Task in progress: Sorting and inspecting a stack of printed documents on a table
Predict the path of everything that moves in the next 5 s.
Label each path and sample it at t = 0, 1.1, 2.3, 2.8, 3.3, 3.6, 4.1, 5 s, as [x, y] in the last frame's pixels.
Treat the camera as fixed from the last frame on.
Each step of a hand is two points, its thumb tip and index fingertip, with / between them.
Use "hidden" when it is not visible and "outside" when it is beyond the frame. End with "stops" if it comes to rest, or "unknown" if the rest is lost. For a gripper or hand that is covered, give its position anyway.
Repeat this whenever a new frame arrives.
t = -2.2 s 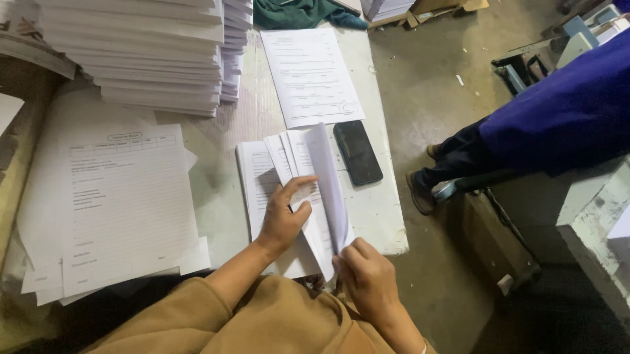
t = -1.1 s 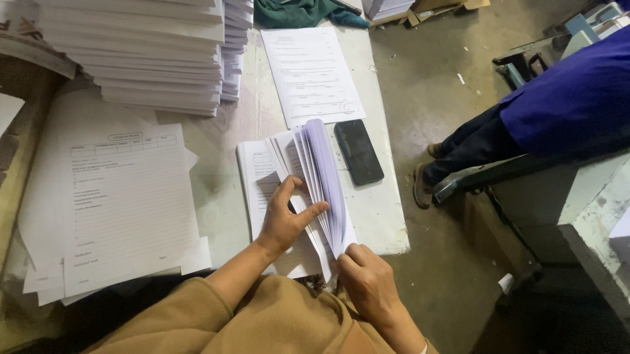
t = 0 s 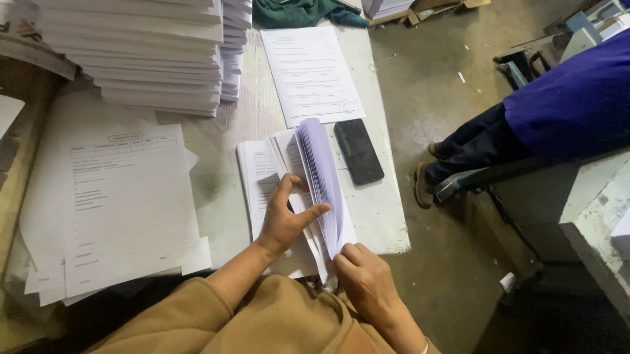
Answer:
left hand: [326, 206]/[307, 189] [308, 199]/[294, 167] [323, 201]/[306, 191] [311, 200]/[287, 159] [322, 200]/[308, 180] [327, 204]/[305, 182] [324, 202]/[305, 183] [309, 199]/[316, 171]
right hand: [343, 262]/[349, 276] [346, 251]/[364, 260] [343, 256]/[351, 275] [340, 255]/[357, 262] [336, 256]/[347, 270] [334, 257]/[348, 273] [336, 256]/[349, 273] [339, 254]/[352, 263]

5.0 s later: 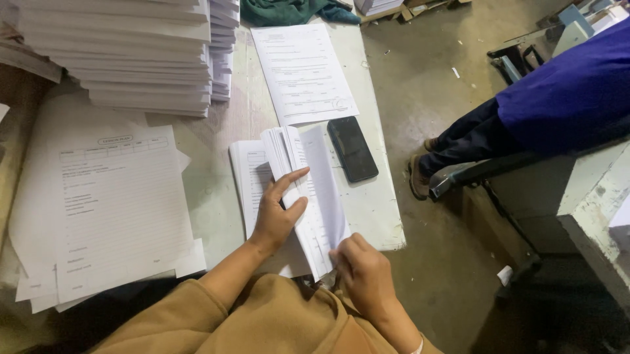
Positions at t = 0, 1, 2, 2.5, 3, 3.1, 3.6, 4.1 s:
left hand: [302, 199]/[308, 170] [316, 200]/[296, 179] [303, 199]/[306, 169] [320, 202]/[300, 179] [317, 201]/[299, 181] [317, 201]/[299, 181] [307, 197]/[297, 189] [303, 194]/[301, 165]
right hand: [333, 253]/[346, 262] [334, 259]/[340, 273] [337, 250]/[350, 259] [329, 259]/[339, 272] [328, 257]/[340, 270] [328, 256]/[340, 270] [344, 248]/[360, 259] [328, 257]/[342, 270]

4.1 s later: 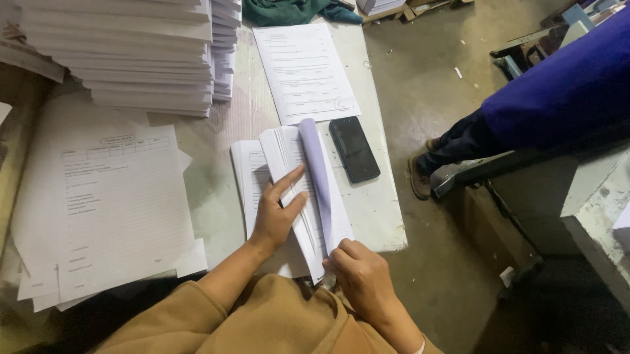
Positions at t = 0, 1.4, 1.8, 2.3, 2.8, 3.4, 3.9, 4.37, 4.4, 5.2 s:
left hand: [305, 193]/[302, 165] [305, 198]/[294, 154] [320, 199]/[299, 159] [320, 201]/[298, 160] [316, 199]/[296, 161] [311, 194]/[305, 164] [320, 199]/[299, 161] [318, 199]/[299, 161] [318, 199]/[299, 161] [316, 196]/[305, 164]
right hand: [330, 257]/[344, 271] [339, 252]/[356, 260] [327, 263]/[340, 274] stops

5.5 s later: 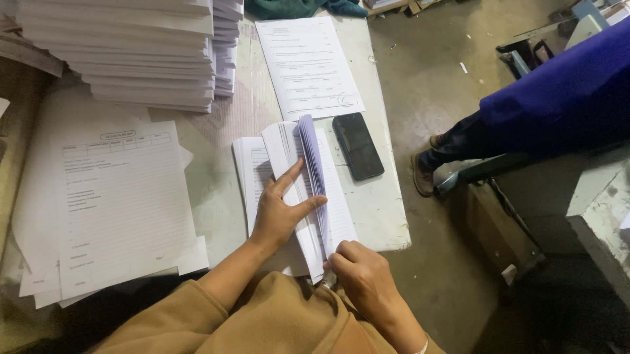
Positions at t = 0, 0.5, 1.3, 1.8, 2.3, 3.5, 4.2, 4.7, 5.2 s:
left hand: [324, 201]/[301, 159] [321, 198]/[302, 160] [308, 197]/[313, 168] [318, 195]/[307, 160] [326, 199]/[302, 156] [319, 197]/[298, 155] [307, 196]/[315, 172] stops
right hand: [329, 260]/[343, 273] [332, 258]/[344, 273] [345, 247]/[364, 252] [330, 259]/[348, 275] [329, 263]/[343, 274] [329, 258]/[349, 277] [352, 249]/[362, 238] [355, 248]/[362, 253] [341, 248]/[353, 259]

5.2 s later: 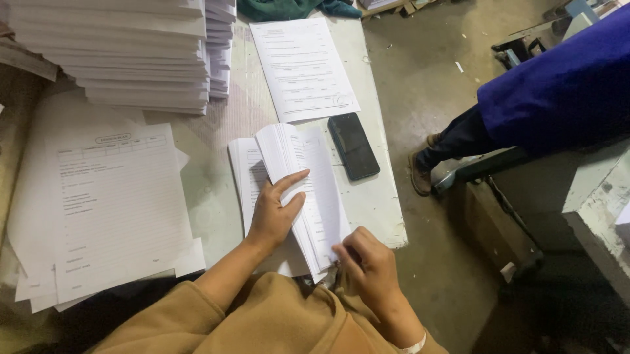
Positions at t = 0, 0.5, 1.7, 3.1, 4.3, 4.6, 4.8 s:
batch of printed forms: [298, 200] [300, 198] [302, 197] [303, 197] [264, 203] [178, 218] [179, 219]
left hand: [301, 194]/[307, 172] [298, 190]/[305, 164] [322, 196]/[298, 156] [323, 198]/[300, 158] [268, 195]/[252, 148] [130, 217]/[107, 168] [122, 226]/[92, 182]
right hand: [336, 246]/[348, 257] [327, 253]/[341, 265] [329, 255]/[346, 267] [332, 255]/[345, 265] [349, 246]/[360, 256] stops

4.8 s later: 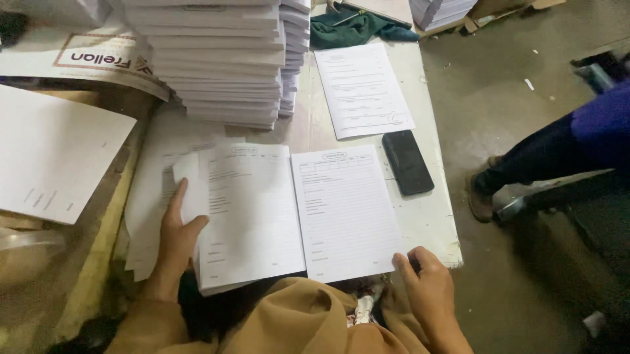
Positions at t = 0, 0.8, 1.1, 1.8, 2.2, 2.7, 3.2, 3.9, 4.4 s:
batch of printed forms: [346, 211] [346, 211] [346, 211] [356, 203] [378, 192] [378, 193] [381, 190] [382, 191] [374, 197]
left hand: [204, 217]/[185, 180] [220, 219]/[192, 186] [252, 222]/[241, 185] [367, 201]/[364, 186] [377, 207]/[352, 168] [379, 208]/[350, 169] [377, 206]/[352, 168] [376, 207]/[352, 169] [357, 207]/[346, 154]
right hand: [398, 256]/[407, 275] [399, 258]/[410, 277] [401, 256]/[408, 276] [384, 258]/[399, 269] [393, 271]/[400, 279] [396, 270]/[396, 281] [398, 268]/[399, 280] [397, 266]/[400, 281] [387, 259]/[406, 269]

